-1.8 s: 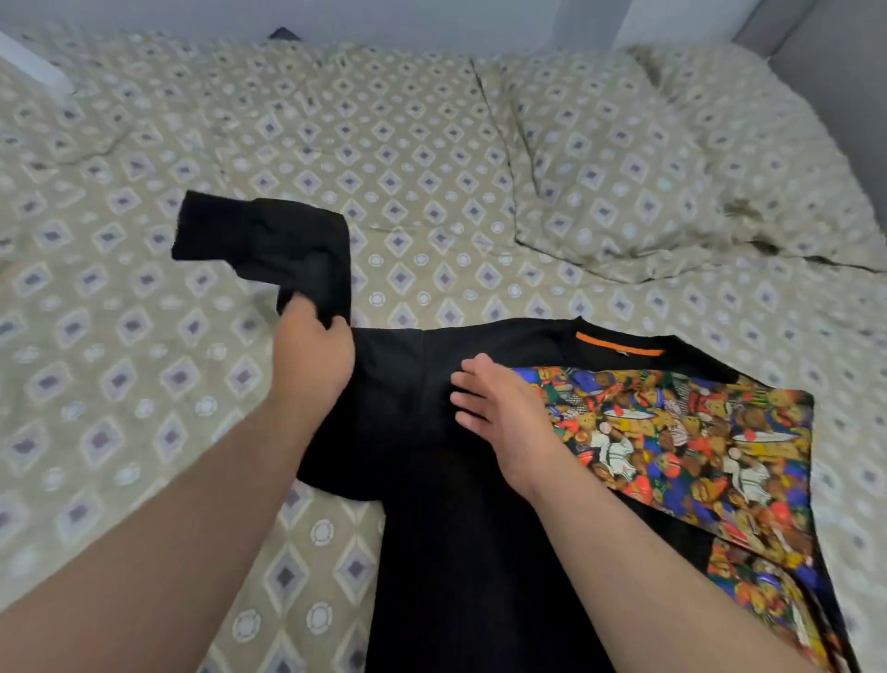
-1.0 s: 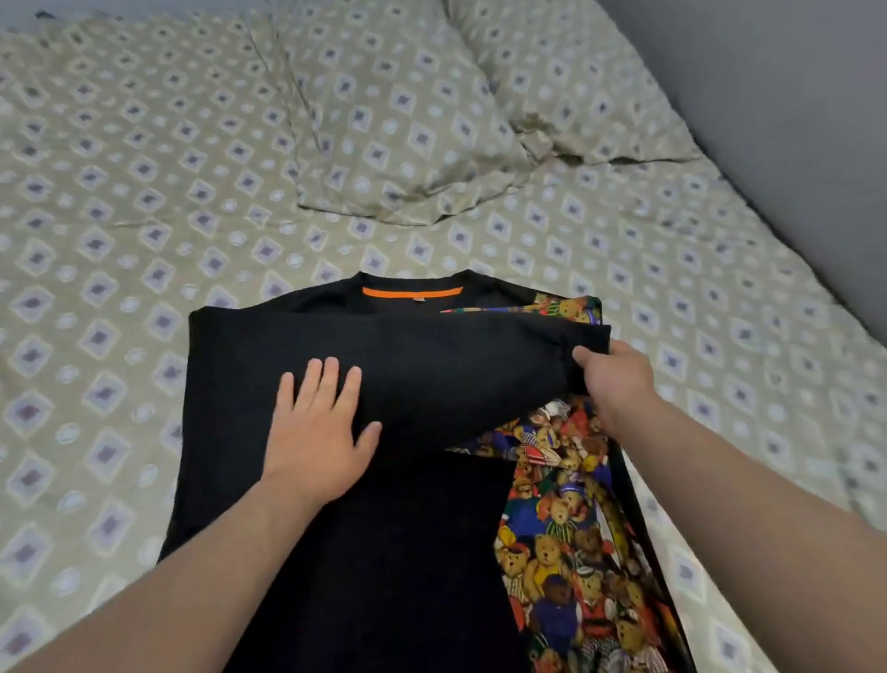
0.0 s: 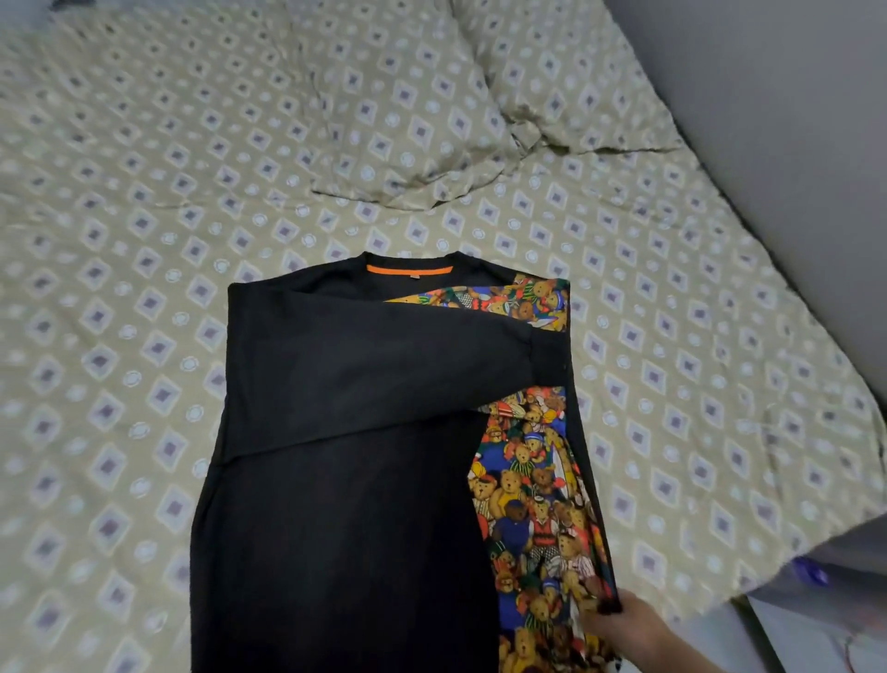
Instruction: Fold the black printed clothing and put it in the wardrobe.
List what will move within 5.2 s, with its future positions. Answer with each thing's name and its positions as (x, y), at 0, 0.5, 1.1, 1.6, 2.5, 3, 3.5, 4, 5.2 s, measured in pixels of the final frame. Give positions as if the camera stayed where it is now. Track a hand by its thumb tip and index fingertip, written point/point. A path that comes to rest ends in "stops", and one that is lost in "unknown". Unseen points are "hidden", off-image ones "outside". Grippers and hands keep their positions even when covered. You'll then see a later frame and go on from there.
black sweatshirt with teddy bear print: (395, 472) (402, 417) (396, 402) (401, 369) (376, 345) (403, 399) (399, 396) (398, 390) (418, 380)
left hand: (228, 658)/outside (228, 494)/(251, 484) (233, 374)/(206, 385) (218, 283)/(204, 296) unknown

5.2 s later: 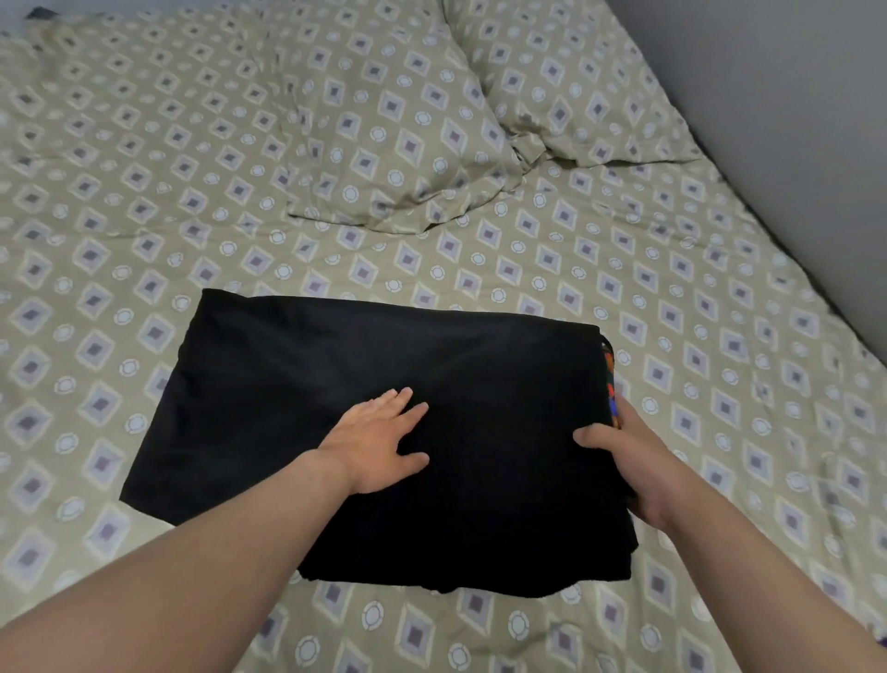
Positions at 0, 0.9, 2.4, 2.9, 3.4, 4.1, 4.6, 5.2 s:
black sweatshirt with teddy bear print: (409, 441) (297, 428) outside hidden hidden hidden hidden hidden
left hand: (429, 451)/(425, 396) (275, 400)/(275, 346) unknown
right hand: (570, 439)/(571, 385) (360, 428)/(362, 383) unknown

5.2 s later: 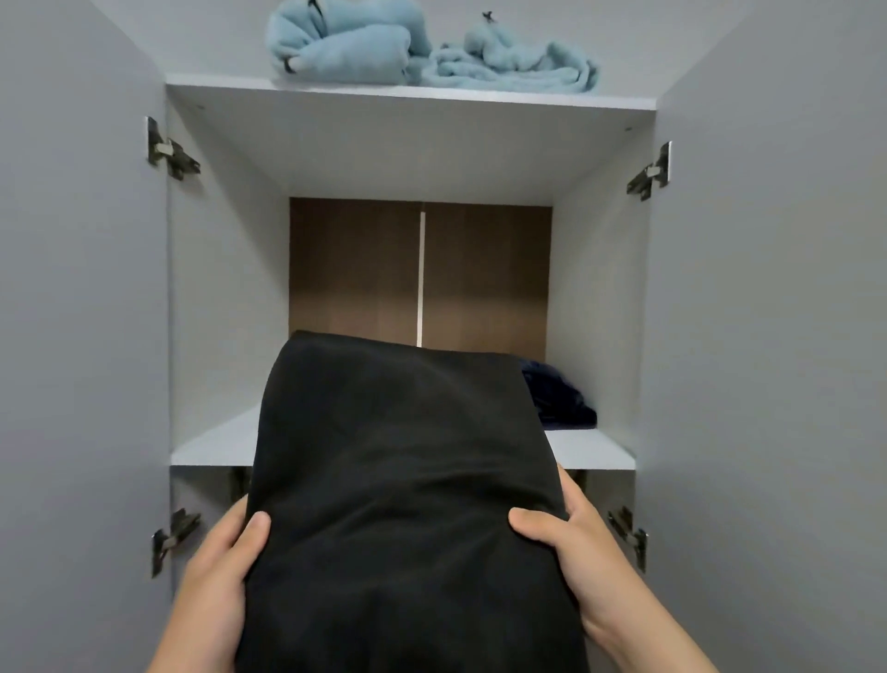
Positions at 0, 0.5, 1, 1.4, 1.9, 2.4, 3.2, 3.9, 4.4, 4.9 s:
black sweatshirt with teddy bear print: (409, 506) (480, 408) (503, 365) (507, 386) (512, 395) (509, 393) (505, 396) (496, 383) (499, 388) hidden
left hand: (267, 512)/(281, 490) (395, 387)/(406, 373) (449, 330)/(458, 325) (467, 357)/(461, 356) (506, 355)/(503, 362) (502, 357)/(497, 363) (500, 355)/(489, 368) (465, 369)/(479, 369) (572, 456)/(583, 426) outside
right hand: (505, 525)/(509, 454) (535, 411)/(535, 374) (553, 335)/(553, 315) (551, 358)/(550, 353) (522, 357)/(533, 356) (522, 358)/(531, 361) (525, 366)/(541, 364) (566, 400)/(565, 380) (672, 505)/(677, 477) unknown

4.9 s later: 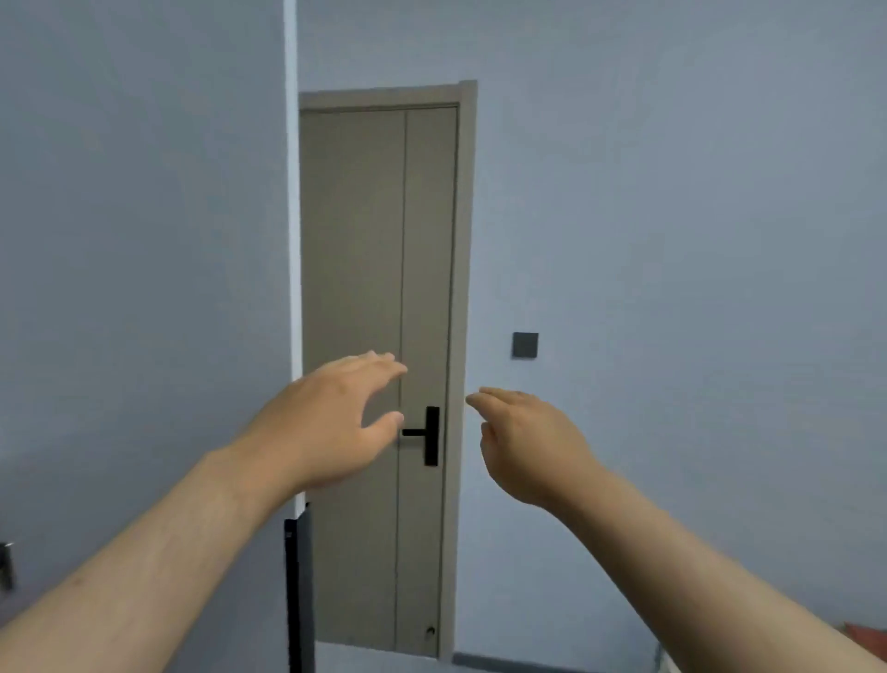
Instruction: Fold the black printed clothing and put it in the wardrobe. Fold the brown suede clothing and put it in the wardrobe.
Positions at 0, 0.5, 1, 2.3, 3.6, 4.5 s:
brown suede pants: (868, 640) (868, 640) (868, 640) (868, 640) outside outside
left hand: (399, 408)/(409, 353) (612, 519)/(606, 477) (844, 615)/(831, 579) (769, 671)/outside outside outside
right hand: (492, 420)/(475, 407) (782, 582)/(760, 539) outside outside outside outside

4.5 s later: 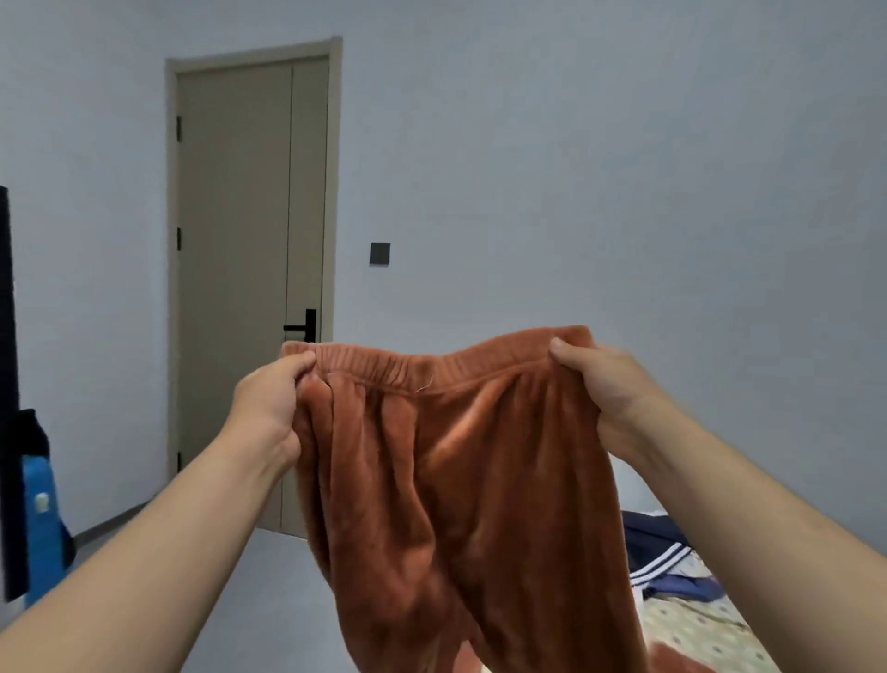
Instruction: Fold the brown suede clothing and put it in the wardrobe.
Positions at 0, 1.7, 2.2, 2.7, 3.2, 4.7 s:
brown suede pants: (464, 513) (445, 507) (420, 543) (400, 572) outside outside
left hand: (316, 360)/(324, 359) (444, 314)/(424, 304) unknown
right hand: (545, 348)/(535, 350) (433, 415)/(420, 414) unknown

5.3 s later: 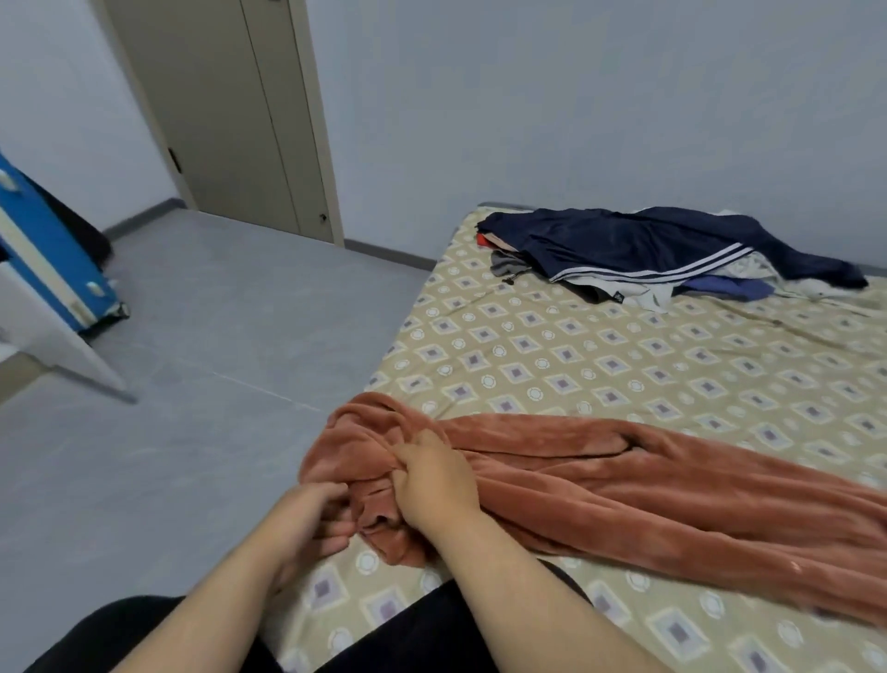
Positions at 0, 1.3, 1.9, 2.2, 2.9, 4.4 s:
brown suede pants: (568, 488) (558, 497) (533, 472) (544, 464) (563, 485) (531, 480)
left hand: (350, 493)/(353, 509) (378, 452)/(372, 414) (383, 400)/(380, 395) (436, 377)/(427, 383) (322, 424)/(329, 431) (326, 439)/(325, 421)
right hand: (395, 468)/(388, 445) (541, 457)/(542, 430) (538, 414)/(546, 393) (540, 450)/(524, 437) (515, 418)/(523, 414) (440, 434)/(427, 435)

